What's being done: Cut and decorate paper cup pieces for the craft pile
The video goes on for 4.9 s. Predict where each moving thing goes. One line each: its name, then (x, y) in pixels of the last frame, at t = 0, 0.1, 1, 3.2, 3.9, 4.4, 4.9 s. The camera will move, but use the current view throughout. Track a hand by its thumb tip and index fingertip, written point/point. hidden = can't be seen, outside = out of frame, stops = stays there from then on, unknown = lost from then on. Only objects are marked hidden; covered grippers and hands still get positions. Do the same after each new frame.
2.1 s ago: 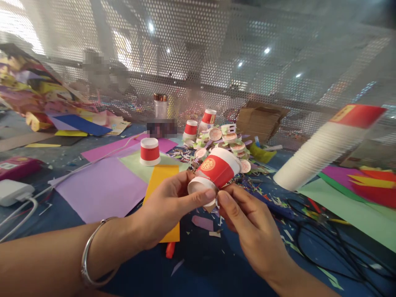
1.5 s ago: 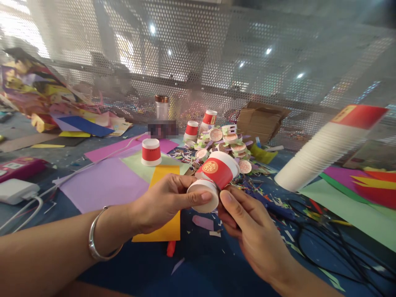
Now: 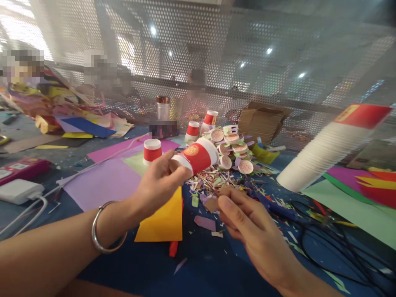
red and white paper cup body: (198, 157) (199, 160) (205, 202) hidden hidden hidden hidden
white round paper cup base: (181, 167) (182, 166) (184, 191) (197, 182) (199, 191) (207, 189) (205, 182)
small dark scissors: (218, 194) (232, 185) (234, 212) hidden (223, 187) (230, 191) (225, 191)
left hand: (191, 174)/(182, 175) (187, 170)/(181, 172) (186, 204)/(179, 199) (210, 196)/(205, 179) (219, 213)/(205, 195) (219, 202)/(212, 191) (214, 191)/(208, 179)
right hand: (221, 195)/(222, 214) (230, 190)/(232, 204) (212, 210)/(221, 220) unknown

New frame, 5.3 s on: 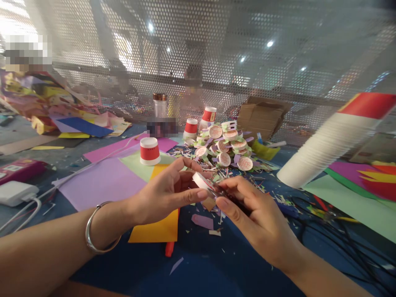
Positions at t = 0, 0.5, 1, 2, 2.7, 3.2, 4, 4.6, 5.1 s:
white round paper cup base: (203, 184) (205, 185) (206, 183) (197, 209) (201, 196) (204, 208) (206, 208) (204, 208) (201, 213)
small dark scissors: (225, 196) (229, 199) (228, 200) (225, 209) (228, 198) (229, 201) (232, 205) stops
left hand: (207, 192)/(202, 177) (208, 195)/(203, 177) (208, 196)/(201, 176) (198, 212)/(215, 197) (212, 188)/(198, 184) (214, 195)/(197, 190) (215, 200)/(202, 187) (217, 201)/(211, 209) (217, 201)/(212, 214)
right hand: (217, 200)/(216, 196) (216, 204)/(215, 200) (215, 203)/(214, 202) (213, 216)/(212, 204) (214, 201)/(218, 193) (215, 205)/(217, 198) (217, 206)/(217, 201) (218, 206)/(218, 201) (217, 206)/(216, 204)

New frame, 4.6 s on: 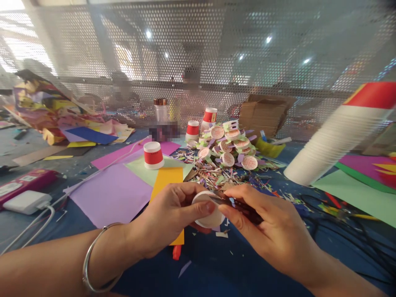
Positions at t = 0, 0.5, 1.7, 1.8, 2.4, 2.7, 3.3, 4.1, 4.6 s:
white round paper cup base: (209, 210) (206, 215) (202, 220) (202, 221) (202, 220) (207, 216) (217, 215) (210, 206) (209, 198)
small dark scissors: (236, 205) (236, 207) (232, 214) (232, 214) (231, 212) (235, 207) (240, 204) (235, 195) (234, 190)
left hand: (221, 202)/(216, 211) (221, 202)/(217, 216) (220, 212)/(211, 224) (221, 215)/(209, 224) (220, 213)/(210, 225) (214, 203)/(213, 207) (216, 201)/(228, 208) (218, 222)/(219, 195) (215, 216)/(221, 189)
right hand: (223, 207)/(223, 203) (222, 208)/(221, 205) (218, 213)/(216, 215) (218, 214)/(216, 215) (217, 212)/(214, 213) (220, 208)/(220, 211) (225, 204)/(225, 208) (228, 197)/(226, 199) (219, 191)/(221, 197)

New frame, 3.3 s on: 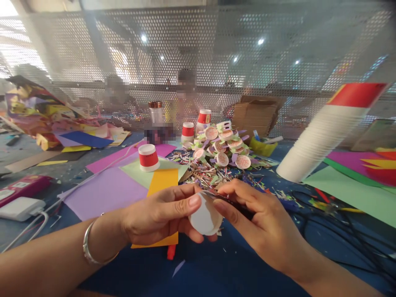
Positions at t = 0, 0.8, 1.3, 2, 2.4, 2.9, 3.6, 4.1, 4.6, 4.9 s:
white round paper cup base: (206, 214) (200, 205) (201, 198) (192, 187) (192, 186) (204, 196) (208, 207) (209, 211) (206, 211) (204, 202)
small dark scissors: (230, 202) (225, 194) (224, 189) (226, 188) (225, 193) (229, 191) (229, 196) (230, 196) (231, 198) (237, 199)
left hand: (205, 200)/(218, 207) (207, 220)/(211, 194) (208, 215)/(213, 188) (201, 194)/(198, 176) (198, 199)/(199, 176) (201, 201)/(207, 181) (202, 213)/(210, 193) (200, 218)/(210, 195) (196, 212)/(210, 198) (196, 207)/(207, 194)
right hand: (215, 202)/(217, 207) (217, 196)/(217, 198) (210, 190)/(212, 196) (214, 195)/(222, 207) (213, 192)/(214, 194) (213, 192)/(216, 193) (215, 195)/(218, 202) (217, 197)/(219, 207) (219, 196)/(222, 212) (228, 178)/(226, 201)

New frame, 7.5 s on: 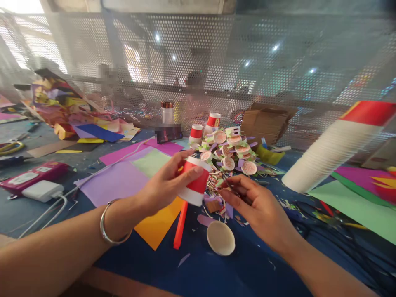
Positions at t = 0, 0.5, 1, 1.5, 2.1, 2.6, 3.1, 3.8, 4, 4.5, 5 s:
small dark scissors: (232, 189) (235, 193) (229, 189) (218, 194) (219, 193) (215, 194) (220, 191) (222, 191) stops
red and white paper cup: (194, 181) (196, 202) (187, 191) (190, 178) (196, 180) (192, 181) (194, 184) (196, 184) (197, 189) (194, 196) (190, 197)
left hand: (200, 164)/(194, 153) (211, 188)/(207, 190) (210, 191)/(210, 186) (210, 192)/(198, 172) (205, 191)/(198, 171) (199, 191)/(198, 174) (211, 187)/(213, 176) (210, 182)/(214, 179) (212, 186)/(216, 184) (214, 186)/(216, 194) (216, 189)/(213, 195)
right hand: (219, 190)/(221, 188) (220, 192)/(223, 200) (217, 190)/(219, 195) (217, 197)/(214, 201) (214, 199)/(212, 201) (211, 197)/(211, 207) (220, 192)/(215, 199) (222, 192)/(222, 208) (223, 191)/(227, 210) stops

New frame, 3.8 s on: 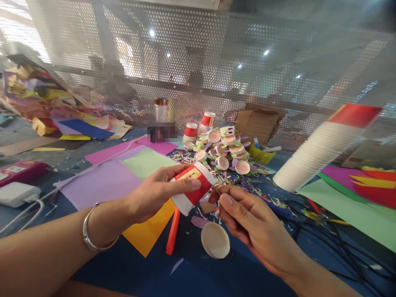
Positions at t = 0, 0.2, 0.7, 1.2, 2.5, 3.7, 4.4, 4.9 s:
small dark scissors: (218, 192) (217, 193) (217, 194) (217, 194) (215, 197) (215, 200) (209, 203) (214, 209)
red and white paper cup: (192, 187) (193, 191) (195, 197) (194, 197) (195, 197) (192, 205) (193, 192) (188, 207)
left hand: (206, 183)/(209, 179) (208, 187)/(212, 184) (210, 187)/(211, 195) (212, 190)/(208, 196) (207, 200)/(200, 200) (212, 213)/(209, 206) (203, 210)/(191, 194) (207, 216)/(208, 211)
right hand: (218, 193)/(218, 209) (219, 192)/(222, 211) (216, 192)/(219, 211) (216, 194)/(220, 213) (214, 197)/(218, 215) (214, 201)/(215, 220) (206, 203)/(210, 222) (213, 208)/(217, 226)

